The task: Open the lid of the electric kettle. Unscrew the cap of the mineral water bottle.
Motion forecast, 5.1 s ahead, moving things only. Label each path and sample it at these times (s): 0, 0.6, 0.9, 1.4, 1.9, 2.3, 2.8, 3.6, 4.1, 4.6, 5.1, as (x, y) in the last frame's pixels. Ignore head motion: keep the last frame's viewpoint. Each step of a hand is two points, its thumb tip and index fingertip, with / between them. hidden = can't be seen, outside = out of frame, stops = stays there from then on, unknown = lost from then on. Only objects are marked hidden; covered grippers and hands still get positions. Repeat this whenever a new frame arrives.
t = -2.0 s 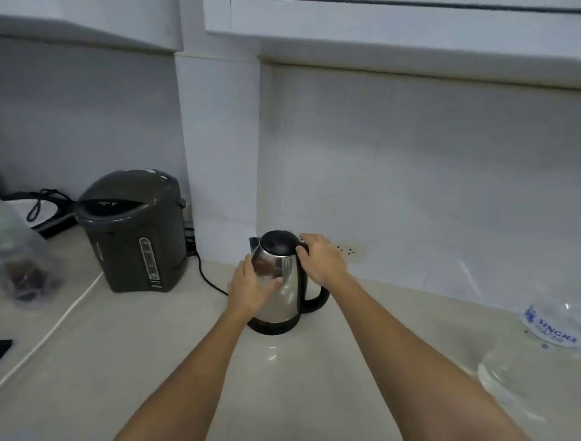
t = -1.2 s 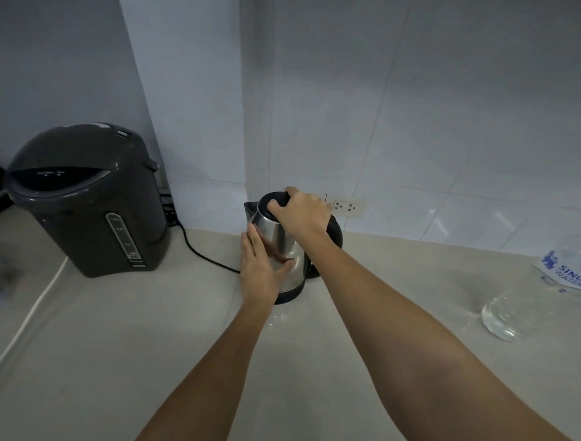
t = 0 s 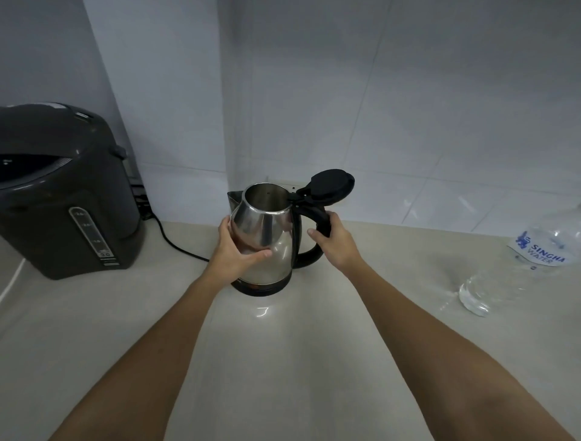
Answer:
stainless steel electric kettle: (266, 239) (302, 224) (364, 249) (414, 310) (411, 314) (416, 317) stops
clear Singha water bottle: (519, 264) (519, 264) (519, 264) (519, 264) (519, 264) (519, 264) (519, 264) (517, 260) (517, 260) (562, 275) outside
left hand: (271, 252)/(233, 214) (311, 234)/(279, 200) (385, 266)/(347, 229) (441, 332)/(405, 304) (431, 343)/(397, 314) (440, 343)/(401, 310) (512, 360)/(508, 341) (562, 289)/(507, 252) (563, 280)/(509, 242) outside/(558, 258) outside
right hand: (311, 226)/(316, 216) (360, 210)/(365, 206) (434, 238)/(436, 231) (488, 301)/(487, 293) (491, 315)/(490, 304) (510, 335)/(499, 303) outside outside (579, 210)/(574, 205) outside outside

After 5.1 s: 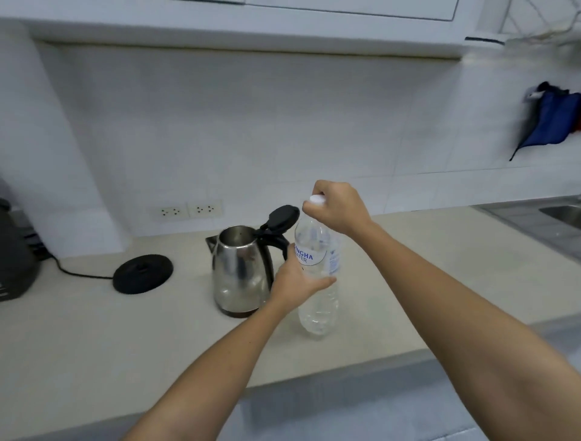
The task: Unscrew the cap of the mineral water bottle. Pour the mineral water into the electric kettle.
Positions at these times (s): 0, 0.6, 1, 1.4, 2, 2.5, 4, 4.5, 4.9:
clear Singha water bottle: (318, 266) (181, 307) (165, 305) (168, 308) (167, 304) (169, 306) (166, 252) (158, 253) (159, 252)
white bottle cap: (317, 199) (160, 236) (139, 240) (143, 241) (139, 237) (278, 319) (290, 339) stops
left hand: (336, 277)/(307, 247) (202, 319)/(161, 276) (193, 308)/(142, 286) (194, 322)/(155, 305) (193, 322)/(153, 304) (200, 326)/(153, 304) (169, 277)/(151, 242) (156, 277)/(144, 240) (154, 276)/(144, 237)
right hand: (308, 205)/(317, 205) (152, 242)/(171, 239) (118, 243)/(154, 232) (141, 251)/(146, 245) (144, 242)/(136, 240) (279, 325)/(278, 317) (280, 243)/(279, 213) stops

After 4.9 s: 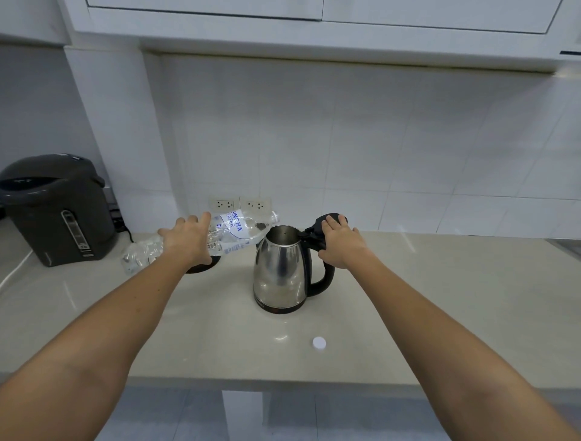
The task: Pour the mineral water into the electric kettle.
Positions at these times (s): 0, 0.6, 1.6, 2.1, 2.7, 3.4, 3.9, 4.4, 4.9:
clear Singha water bottle: (213, 239) (210, 237) (207, 235) (206, 230) (205, 226) stops
left hand: (207, 260)/(203, 224) (200, 259)/(200, 222) (197, 259)/(197, 222) (195, 254)/(196, 218) (195, 252)/(195, 213) stops

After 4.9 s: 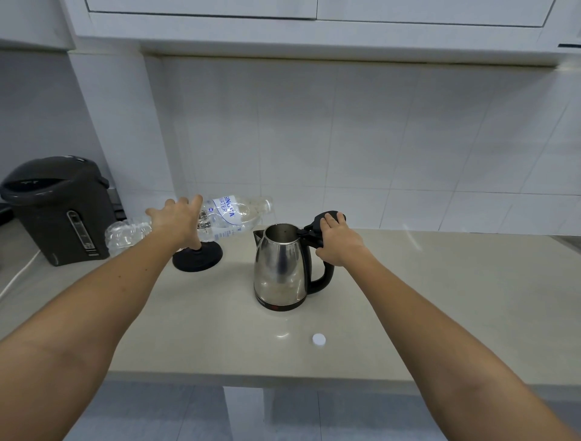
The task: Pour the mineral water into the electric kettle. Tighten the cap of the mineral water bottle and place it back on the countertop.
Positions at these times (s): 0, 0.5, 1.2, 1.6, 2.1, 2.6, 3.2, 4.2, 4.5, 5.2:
clear Singha water bottle: (204, 222) (203, 221) (205, 222) (205, 221) (204, 221) (224, 228) (240, 276) stops
white bottle cap: (319, 339) (319, 339) (319, 339) (319, 339) (319, 339) (319, 339) (319, 339) (234, 215) (233, 218) (228, 221)
left hand: (197, 249)/(194, 208) (196, 249)/(194, 207) (197, 249)/(195, 208) (197, 249)/(195, 208) (194, 248)/(194, 209) (223, 251)/(207, 222) (259, 293)/(231, 272) (261, 302)/(233, 275) stops
right hand: (321, 246)/(326, 216) (322, 247)/(326, 217) (321, 247)/(325, 216) (321, 247)/(325, 216) (321, 247)/(326, 216) (320, 248)/(325, 217) (311, 307)/(306, 297) (240, 220)/(231, 213) (245, 220)/(227, 223) (240, 222)/(232, 222)

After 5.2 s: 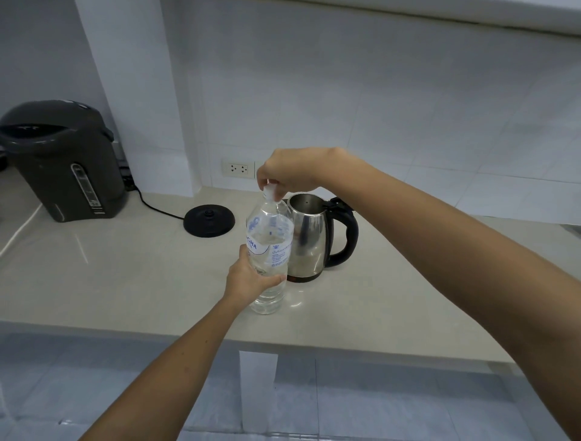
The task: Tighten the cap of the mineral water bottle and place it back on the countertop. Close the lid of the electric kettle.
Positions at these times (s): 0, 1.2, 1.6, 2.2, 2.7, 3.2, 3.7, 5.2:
clear Singha water bottle: (270, 251) (271, 253) (288, 258) (415, 224) (411, 209) stops
white bottle cap: (271, 187) (269, 188) (302, 188) (447, 156) (438, 157) (435, 162) stops
left hand: (285, 275)/(258, 250) (281, 280)/(263, 247) (294, 281)/(285, 252) (421, 245)/(404, 227) (414, 224)/(400, 217) (410, 225)/(395, 212) (365, 234)/(374, 226) (304, 242)/(278, 214)
right hand: (278, 190)/(267, 189) (252, 194)/(280, 186) (286, 195)/(302, 193) (428, 164)/(438, 163) (425, 164)/(431, 162) (426, 168)/(431, 166) (399, 199)/(399, 195) (308, 190)/(315, 193)

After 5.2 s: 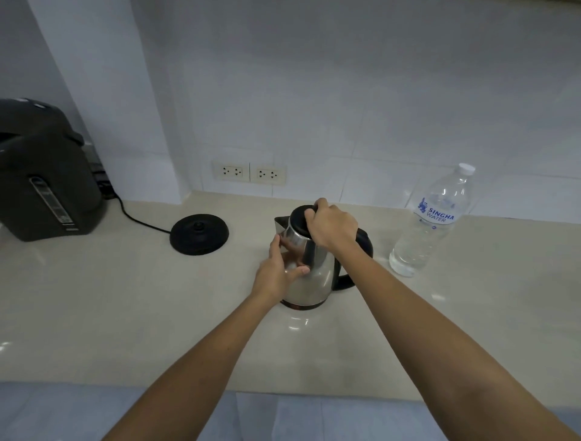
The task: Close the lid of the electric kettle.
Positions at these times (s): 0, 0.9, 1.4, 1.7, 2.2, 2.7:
stainless steel electric kettle: (308, 259) (307, 260) (250, 205) (200, 194) (190, 201) (189, 201)
left hand: (308, 268)/(277, 233) (311, 275)/(286, 252) (249, 217)/(234, 201) (196, 204)/(185, 191) (188, 210)/(174, 199) (189, 215)/(173, 199)
right hand: (313, 207)/(321, 207) (352, 251)/(353, 250) (296, 197)/(298, 196) (242, 186)/(244, 187) (230, 190)/(232, 189) (237, 196)/(233, 172)

